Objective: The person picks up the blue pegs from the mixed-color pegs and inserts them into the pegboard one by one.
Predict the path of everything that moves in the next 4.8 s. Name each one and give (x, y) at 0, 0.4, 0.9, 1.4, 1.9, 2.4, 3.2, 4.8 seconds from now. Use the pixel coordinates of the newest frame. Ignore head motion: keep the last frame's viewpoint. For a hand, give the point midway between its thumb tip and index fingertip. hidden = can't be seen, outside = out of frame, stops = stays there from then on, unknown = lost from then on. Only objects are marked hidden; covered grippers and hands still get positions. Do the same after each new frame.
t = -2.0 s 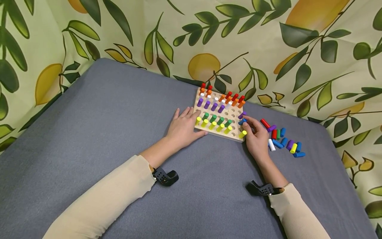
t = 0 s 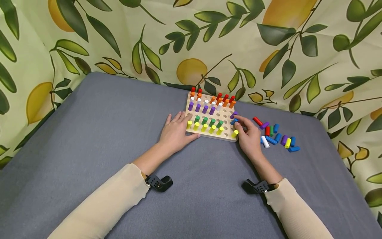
right hand: (238, 119) (238, 120) (237, 120) (238, 121) (238, 121) (237, 121) (252, 126) (262, 135)

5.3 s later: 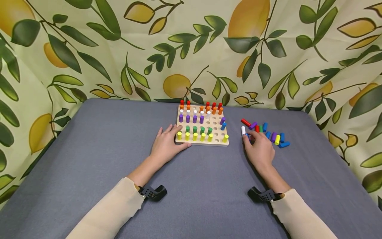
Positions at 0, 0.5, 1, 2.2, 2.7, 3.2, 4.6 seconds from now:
blue peg: (249, 136) (244, 129) (226, 117) (218, 124) stops
right hand: (248, 134) (244, 126) (230, 111) (222, 119) (220, 121) (220, 122) (218, 126)

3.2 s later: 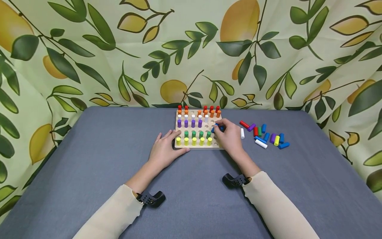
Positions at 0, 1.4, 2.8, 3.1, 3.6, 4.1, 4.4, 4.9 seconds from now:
blue peg: (214, 129) (217, 129) (222, 128) stops
blue peg: (264, 128) (264, 128) (264, 128) (264, 127) (264, 126) (261, 119) (253, 114) (233, 112)
right hand: (217, 125) (215, 129) (271, 123) (269, 126) (268, 127) (264, 120) (257, 112) (234, 108)

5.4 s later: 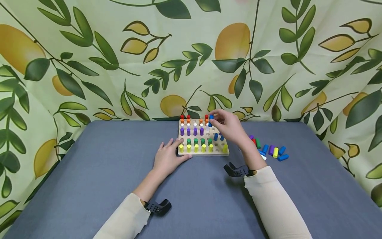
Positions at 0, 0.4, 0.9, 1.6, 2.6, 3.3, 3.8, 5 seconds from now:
blue peg: (211, 121) (209, 128) (211, 130) (209, 135) stops
right hand: (212, 118) (210, 126) (212, 129) (209, 134) (209, 137) (222, 131) (245, 137) (259, 152)

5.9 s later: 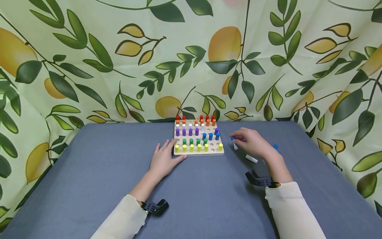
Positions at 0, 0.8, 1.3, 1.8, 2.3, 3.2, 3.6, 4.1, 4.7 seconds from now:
blue peg: (234, 139) (197, 128) (196, 130) (198, 133) stops
right hand: (234, 139) (197, 126) (196, 128) (198, 132) (197, 135) (198, 136) (198, 138) (204, 134) (237, 142)

